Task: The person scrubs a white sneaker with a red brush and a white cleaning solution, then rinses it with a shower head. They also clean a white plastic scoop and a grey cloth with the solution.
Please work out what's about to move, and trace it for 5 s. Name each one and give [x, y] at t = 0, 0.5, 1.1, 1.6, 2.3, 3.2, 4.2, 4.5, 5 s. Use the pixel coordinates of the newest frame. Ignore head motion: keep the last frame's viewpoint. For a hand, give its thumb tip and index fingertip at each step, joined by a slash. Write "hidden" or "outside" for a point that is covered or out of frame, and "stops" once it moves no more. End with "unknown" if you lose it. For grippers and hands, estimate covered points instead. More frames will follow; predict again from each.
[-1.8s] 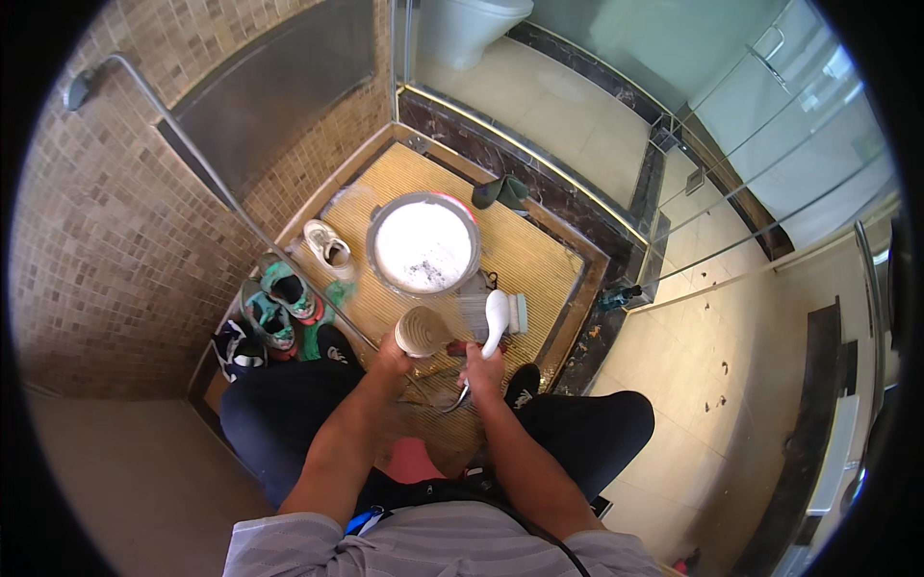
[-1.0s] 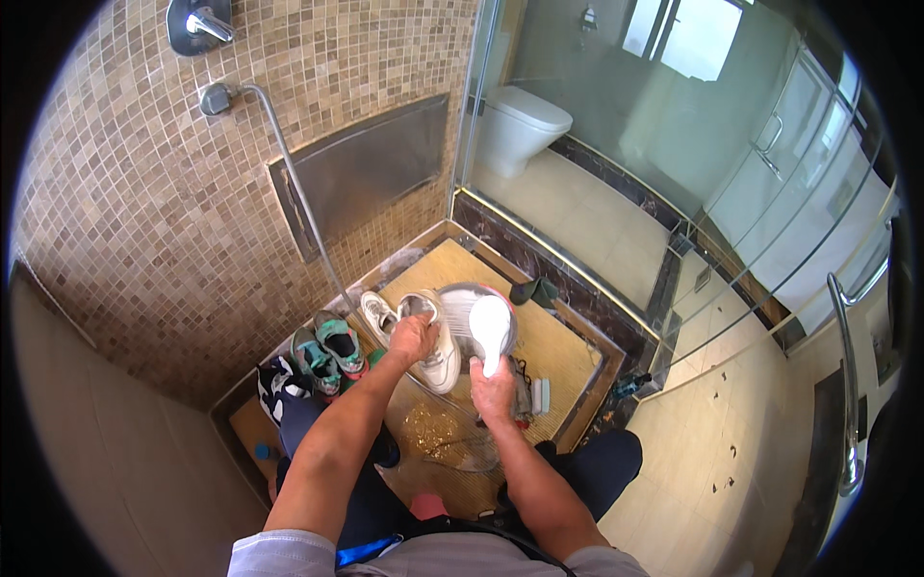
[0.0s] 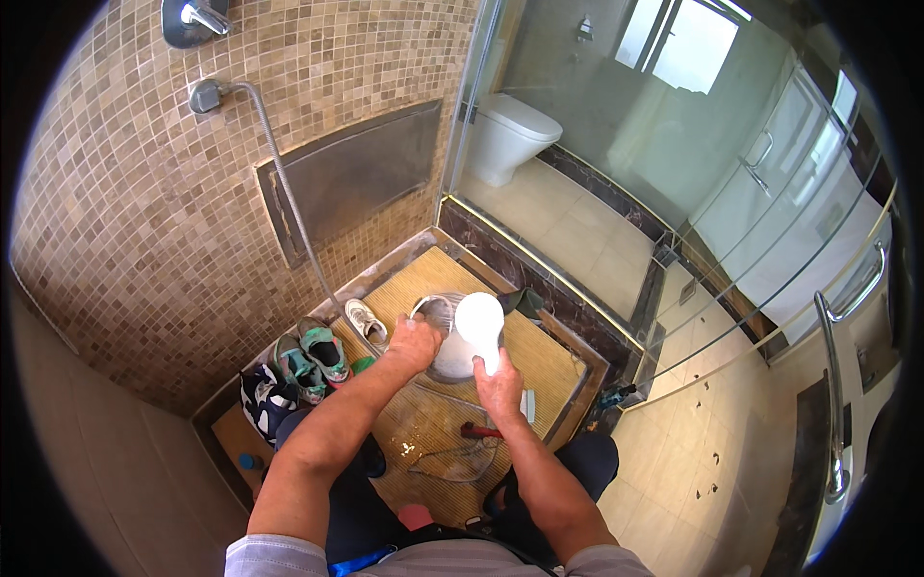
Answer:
white sneaker: [432, 329] [437, 349] [453, 347] [433, 372] [442, 454] [433, 423] stops
white handheld shower head: [481, 327] [492, 327] [539, 354] [534, 347] [511, 351] [503, 345] [492, 357] [493, 358] [473, 361]
left hand: [431, 341]/[433, 342] [441, 342]/[444, 337] [428, 334]/[447, 332] [437, 383]/[435, 368] [423, 437]/[423, 438] [358, 304]/[349, 300] [204, 69]/[218, 34] [308, 177]/[322, 149] [462, 373]/[451, 362]
right hand: [477, 359]/[491, 358] [480, 358]/[488, 360] [513, 364]/[516, 372] [509, 363]/[511, 371] [496, 379]/[502, 380] [486, 375]/[495, 374] [480, 386]/[487, 385] [478, 381]/[485, 381] [455, 373]/[459, 367]

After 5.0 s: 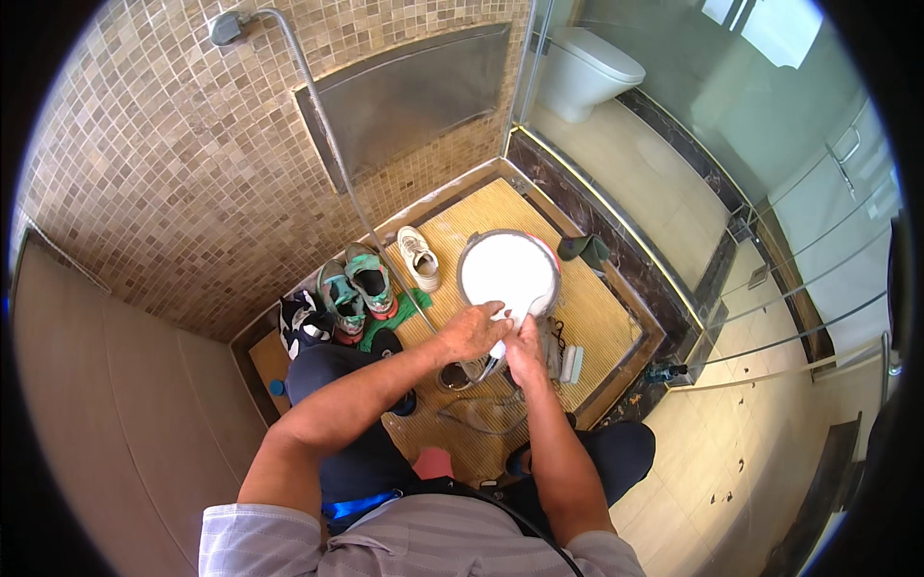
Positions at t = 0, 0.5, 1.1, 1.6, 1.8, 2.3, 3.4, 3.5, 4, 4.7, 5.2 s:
white handheld shower head: [521, 310] [508, 302] [503, 194] [497, 205] [513, 208] [464, 146] [352, 259] [357, 262] stops
grey insole: [550, 351] [550, 351] [550, 351] [550, 351] [550, 351] [550, 351] [550, 351] [550, 351] [550, 351] [539, 346] [522, 350]
left hand: [506, 323]/[497, 308] [509, 309]/[491, 320] [500, 259]/[493, 240] [498, 274]/[483, 260] [500, 277]/[491, 255] [400, 193]/[403, 162] [326, 278]/[329, 260] [331, 282]/[336, 267] [336, 300]/[343, 281] [397, 298]/[407, 287] [464, 306]/[456, 316]
right hand: [500, 320]/[506, 314] [488, 327]/[501, 309] [467, 307]/[470, 302] [468, 293]/[469, 277] [463, 305]/[466, 291] [532, 332]/[532, 321] [522, 352]/[525, 342] [525, 354]/[530, 346] [507, 345]/[510, 322] [538, 368]/[554, 361] [521, 365]/[531, 362]

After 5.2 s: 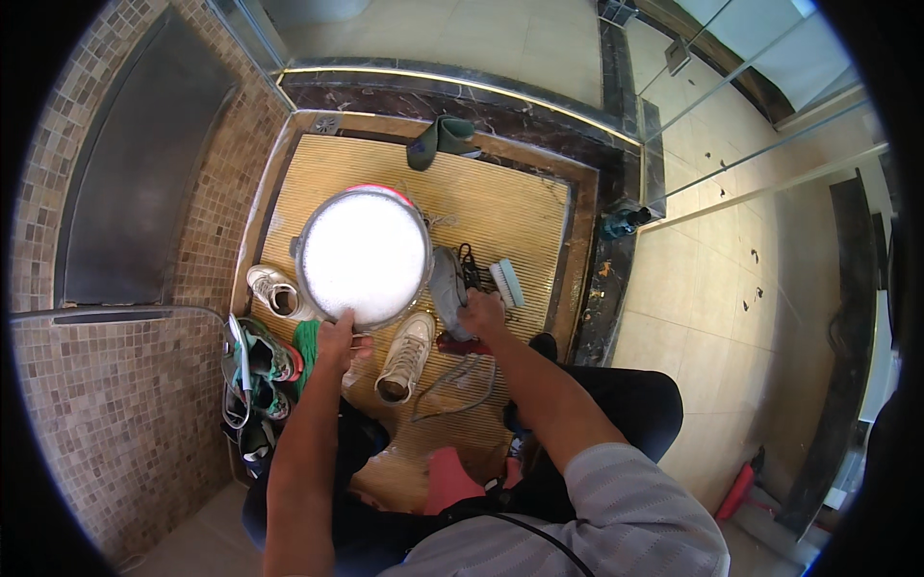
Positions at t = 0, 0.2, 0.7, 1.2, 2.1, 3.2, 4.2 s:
white sneaker: [406, 356] [406, 356] [406, 356] [409, 352] [247, 334] [263, 316] [263, 316]
round grey basin: [364, 258] [368, 255] [370, 276] stops
grey insole: [449, 293] [457, 306] [470, 344] [472, 342] [464, 342] [444, 387] [436, 395]
grey insole: hidden hidden hidden hidden [465, 345] [448, 386] [437, 395]
left hand: [351, 309]/[355, 320] [356, 310]/[362, 314] [369, 328]/[379, 335] [415, 381]/[406, 377] [223, 315]/[221, 317] [428, 369]/[449, 368] [403, 372]/[430, 365]
right hand: [459, 310]/[469, 295] [460, 320]/[476, 302] [472, 362]/[488, 346] [475, 351]/[479, 341] [469, 350]/[471, 345] [452, 391]/[457, 379] [441, 397]/[428, 386]

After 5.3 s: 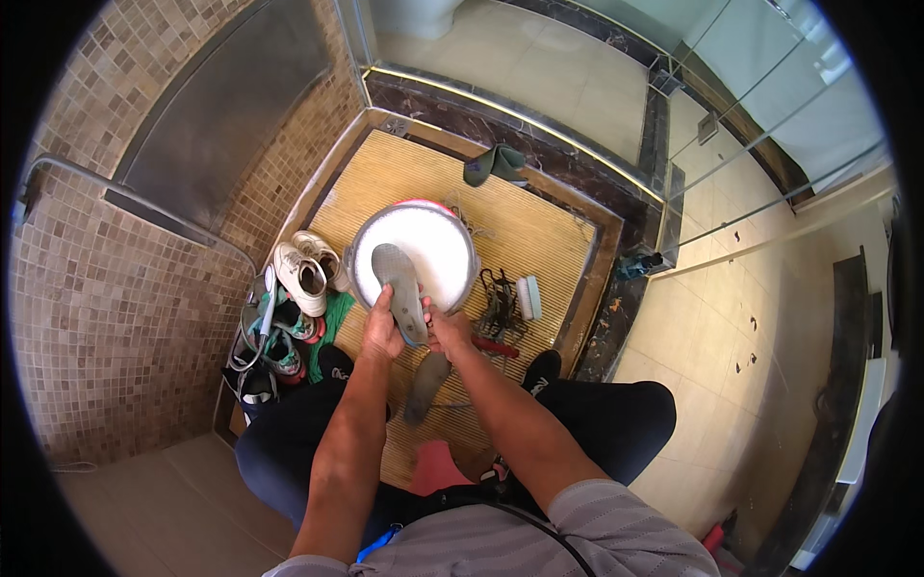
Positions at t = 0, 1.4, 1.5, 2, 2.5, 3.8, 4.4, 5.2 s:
round grey basin: [414, 261] [421, 299] stops
grey insole: [400, 293] [413, 316] [414, 316] [435, 317] [430, 304] [432, 300] [432, 303] [428, 307]
white and light blue scrub brush: [528, 297] [526, 290] [524, 292] [502, 251] [422, 330] [429, 282] [428, 280] [425, 349]
left hand: [387, 283]/[412, 280] [414, 295]/[426, 302] [415, 294]/[428, 299] [417, 297]/[443, 295] [413, 296]/[442, 288] [425, 303]/[446, 297] [423, 304]/[446, 295] [409, 305]/[436, 299]
right hand: [429, 308]/[430, 320] [516, 303]/[538, 296] [514, 305]/[536, 295] [483, 257]/[506, 234] [426, 339]/[438, 305] [430, 284]/[447, 265] [428, 287]/[444, 264] [433, 356]/[444, 322]

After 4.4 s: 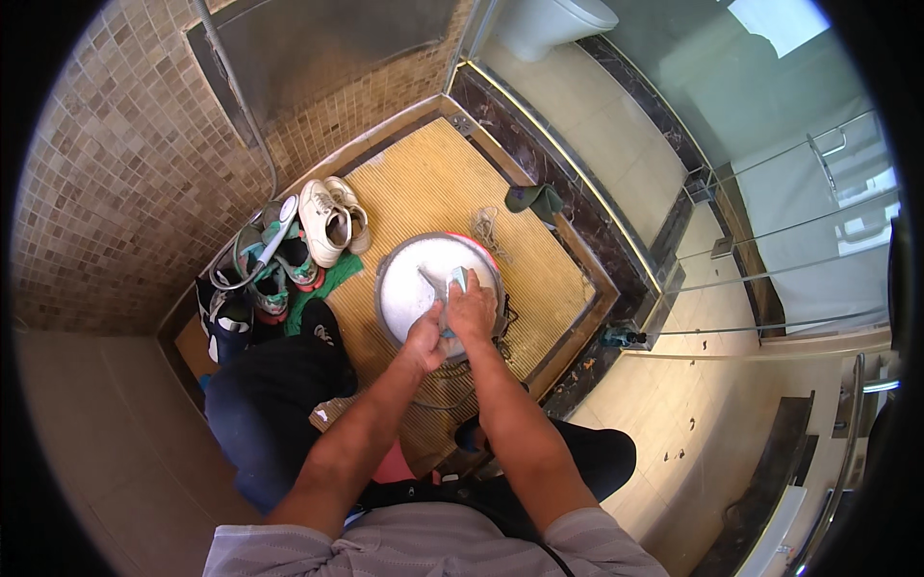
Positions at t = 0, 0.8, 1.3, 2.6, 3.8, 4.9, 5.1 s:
grey insole: [442, 303] [435, 305] [444, 309] [444, 318] [438, 339] [431, 331] [439, 338]
white and light blue scrub brush: [458, 281] [440, 345] [492, 276] [452, 294] [440, 316] [428, 317] [441, 311]
left hand: [434, 300]/[456, 300] [419, 296]/[445, 300] [433, 302]/[451, 303] [434, 303]/[453, 306] [421, 298]/[450, 302] [416, 296]/[439, 296] [427, 303]/[449, 303]
right hand: [450, 287]/[470, 272] [435, 353]/[456, 325] [485, 278]/[505, 262] [448, 301]/[470, 284] [439, 321]/[458, 306] [423, 326]/[441, 302] [435, 318]/[459, 296]

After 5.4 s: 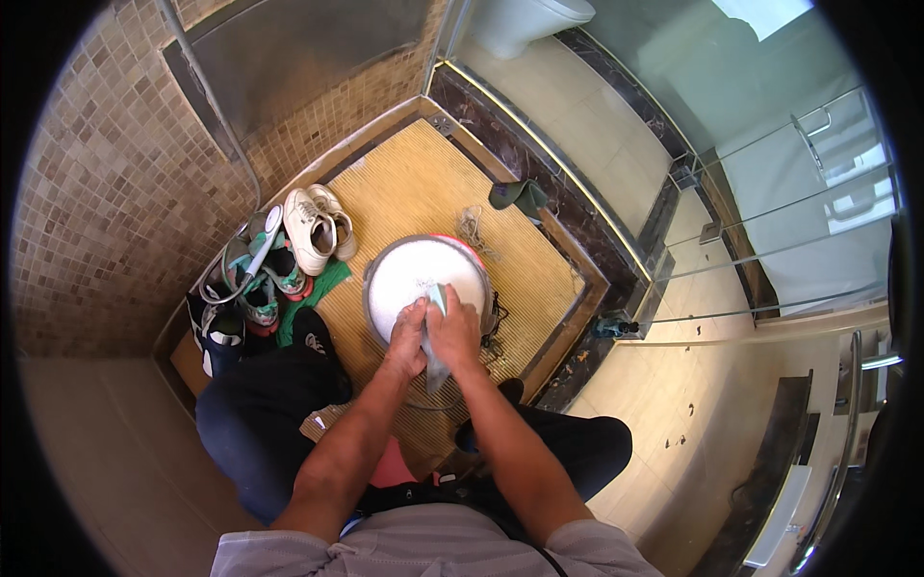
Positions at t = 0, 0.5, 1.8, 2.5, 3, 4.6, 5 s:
grey insole: [433, 343] [435, 345] [427, 321] [428, 321] [428, 298] [430, 313] [423, 318]
white and light blue scrub brush: [437, 300] [450, 294] [432, 324] [458, 287] [448, 306] [426, 317] [416, 351]
left hand: [421, 299]/[437, 299] [419, 297]/[439, 296] [405, 298]/[426, 289] [400, 296]/[425, 288] [406, 275]/[432, 264] [401, 300]/[442, 303] [386, 297]/[430, 296]
right hand: [431, 306]/[452, 285] [442, 303]/[466, 280] [428, 331]/[446, 304] [451, 292]/[476, 274] [454, 292]/[463, 285] [423, 327]/[442, 304] [412, 356]/[430, 328]

